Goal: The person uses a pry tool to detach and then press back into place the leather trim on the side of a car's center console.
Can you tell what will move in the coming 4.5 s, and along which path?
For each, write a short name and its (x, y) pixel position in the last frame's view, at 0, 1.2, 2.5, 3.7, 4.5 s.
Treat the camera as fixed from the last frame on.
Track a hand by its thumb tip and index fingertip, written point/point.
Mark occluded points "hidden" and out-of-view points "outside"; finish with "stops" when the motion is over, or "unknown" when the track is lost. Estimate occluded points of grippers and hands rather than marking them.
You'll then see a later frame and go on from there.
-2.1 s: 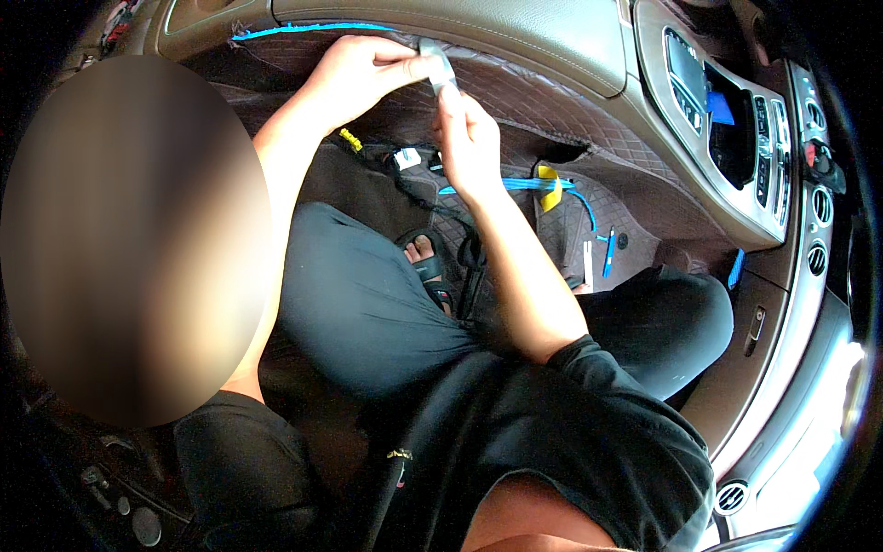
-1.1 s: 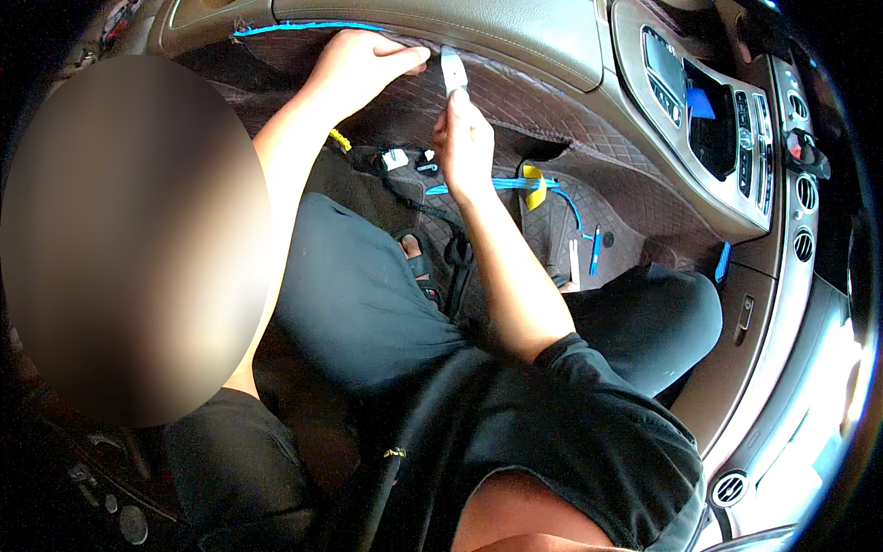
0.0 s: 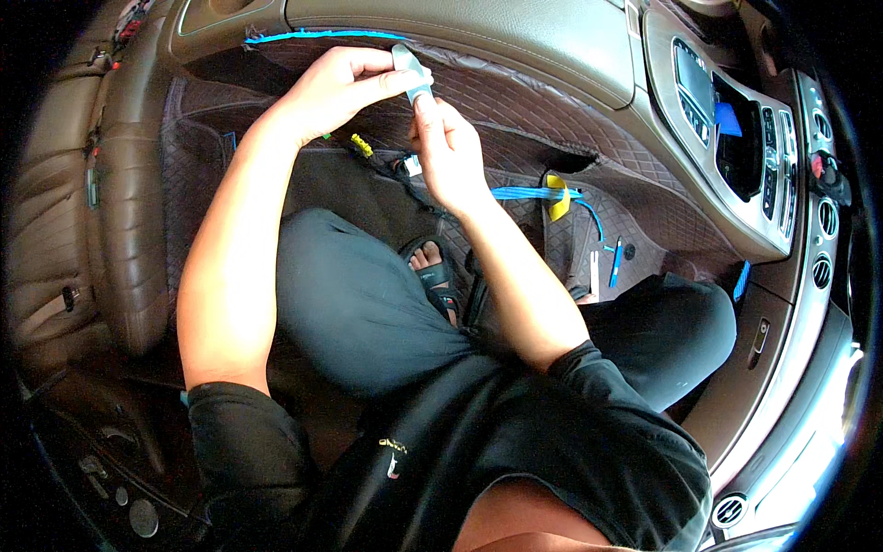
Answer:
left hand: (411, 80)/(420, 80) (421, 66)/(427, 68) (415, 77)/(422, 71) (381, 41)/(403, 54) (371, 46)/(395, 56)

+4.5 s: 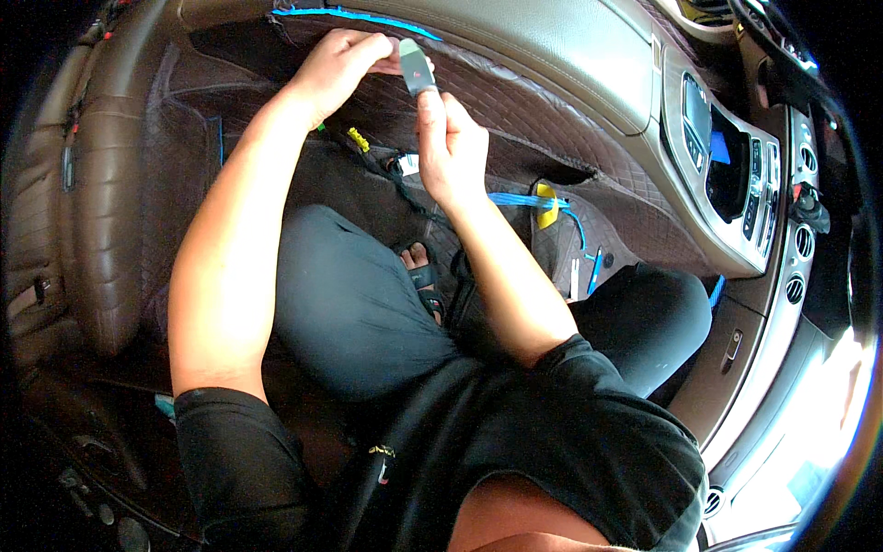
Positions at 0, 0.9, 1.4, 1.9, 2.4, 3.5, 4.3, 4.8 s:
metal pry tool: (419, 79) (420, 76) (421, 78) (419, 76) (414, 69) (435, 76) (446, 76) (434, 69)
left hand: (392, 40)/(412, 54) (410, 70)/(425, 66) (408, 77)/(419, 69) (405, 78)/(411, 70) (407, 62)/(423, 63) (415, 71)/(413, 61) (427, 77)/(424, 65) (422, 60)/(420, 60)
right hand: (425, 97)/(424, 130) (420, 91)/(409, 121) (422, 93)/(407, 123) (419, 88)/(405, 121) (414, 81)/(393, 116) (438, 92)/(424, 125) (447, 91)/(436, 124) (441, 83)/(416, 124)

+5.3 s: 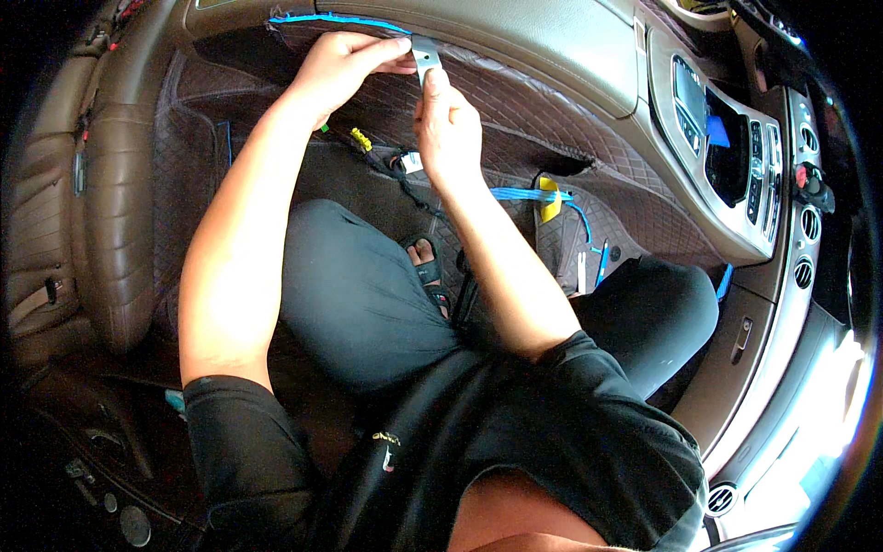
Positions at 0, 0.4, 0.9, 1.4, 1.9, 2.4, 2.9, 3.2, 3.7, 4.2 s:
metal pry tool: (429, 65) (420, 64) (409, 61) (441, 120) (449, 123) (453, 123) (457, 117) (446, 106) (432, 114) (439, 109)
left hand: (404, 43)/(413, 49) (389, 31)/(404, 39) (385, 35)/(401, 46) (383, 31)/(397, 58) (446, 52)/(408, 55) (465, 84)/(457, 98) (470, 75)/(459, 95) (461, 64)/(459, 93) (448, 75)/(437, 101) (449, 65)/(432, 94)
right hand: (433, 72)/(416, 116) (426, 79)/(415, 115) (416, 69)/(389, 113) (440, 130)/(428, 158) (446, 146)/(439, 141) (457, 152)/(435, 156) (457, 140)/(440, 149) (441, 122)/(419, 137) (436, 135)/(411, 132) (438, 134)/(428, 123)

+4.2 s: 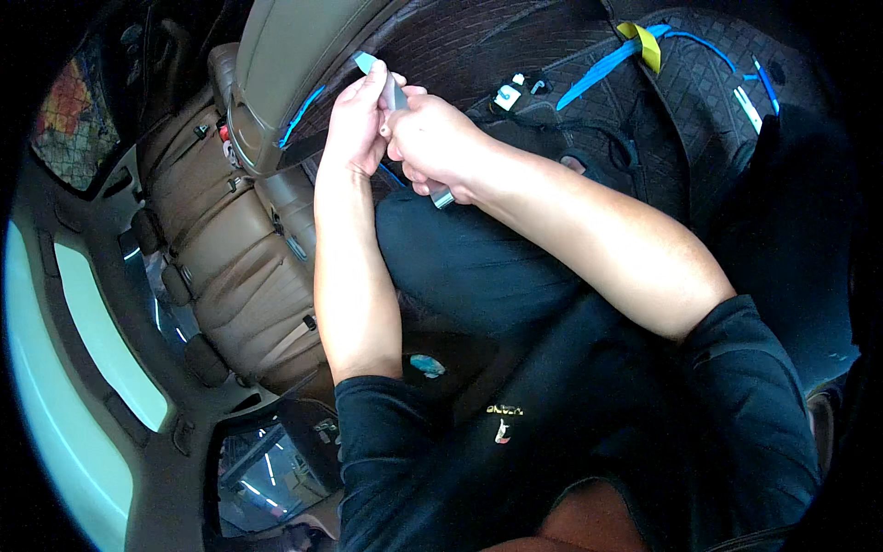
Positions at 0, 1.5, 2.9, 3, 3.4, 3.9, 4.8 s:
metal pry tool: (395, 97) (415, 85) (418, 69) (416, 67) (400, 61) (423, 62) (429, 65)
left hand: (375, 62)/(402, 79) (384, 53)/(417, 48) (407, 45)/(432, 53) (408, 44)/(430, 53) (403, 45)/(422, 55) (401, 33)/(426, 36) (419, 47)/(442, 47)
right hand: (384, 128)/(380, 124) (417, 103)/(413, 119) (415, 93)/(412, 104) (409, 92)/(405, 102) (391, 81)/(384, 93) (416, 78)/(420, 98) (439, 82)/(443, 90)

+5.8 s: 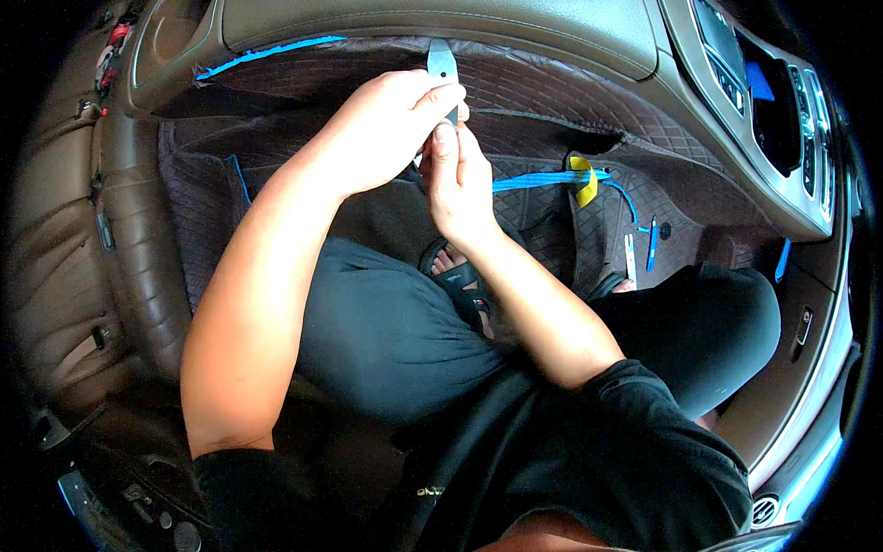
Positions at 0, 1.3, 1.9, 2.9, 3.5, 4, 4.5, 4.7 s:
metal pry tool: (447, 99) (473, 102) (464, 79) (480, 79) (509, 95) (509, 85) (518, 99) (524, 96)
left hand: (459, 95)/(461, 118) (472, 99)/(465, 85) (465, 75)/(459, 82) (479, 85)/(466, 71) (485, 58)/(452, 67) (501, 54)/(450, 68) (513, 64)/(457, 73) (510, 65)/(464, 72)
right hand: (439, 127)/(425, 143) (462, 122)/(460, 132) (452, 97)/(446, 106) (470, 102)/(461, 112) (503, 108)/(494, 126) (507, 105)/(497, 127) (517, 115)/(504, 136) (518, 111)/(505, 134)

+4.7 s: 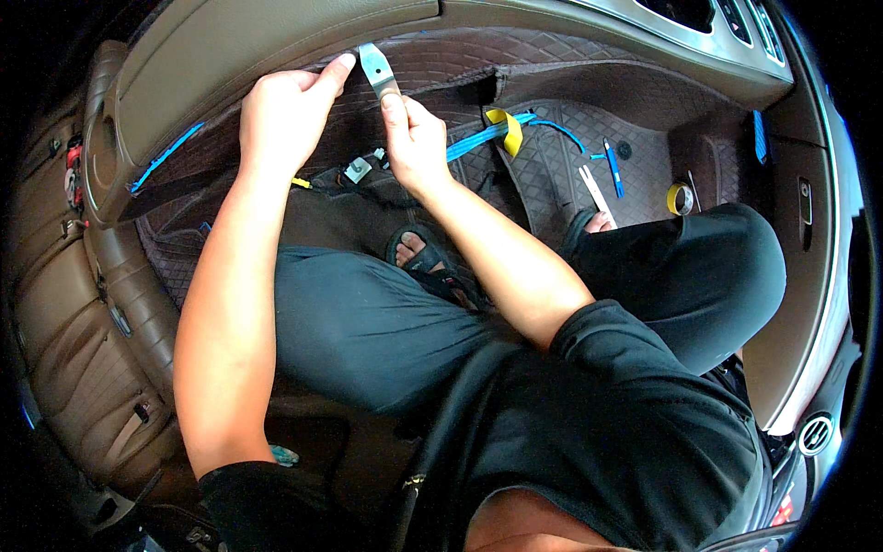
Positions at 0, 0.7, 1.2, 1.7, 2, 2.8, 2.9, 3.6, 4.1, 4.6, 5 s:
metal pry tool: (385, 83) (369, 88) (369, 82) (375, 82) (378, 74) (391, 84) (397, 79) (460, 59) (411, 94) (333, 123) (292, 137)
left hand: (346, 67)/(324, 89) (368, 83)/(366, 89) (366, 75)/(365, 73) (375, 75)/(371, 72) (378, 74)/(366, 70) (375, 48)/(365, 63) (372, 48)/(361, 65) (374, 43)/(355, 67) (299, 102)/(296, 98) (224, 175)/(210, 154) (214, 176)/(184, 155)
right hand: (380, 99)/(388, 122) (368, 104)/(377, 129) (366, 96)/(376, 117) (370, 95)/(374, 119) (378, 92)/(386, 114) (400, 94)/(400, 118) (402, 91)/(401, 116) (462, 71)/(446, 98) (415, 111)/(417, 132) (348, 141)/(361, 155) (304, 157)/(329, 170)

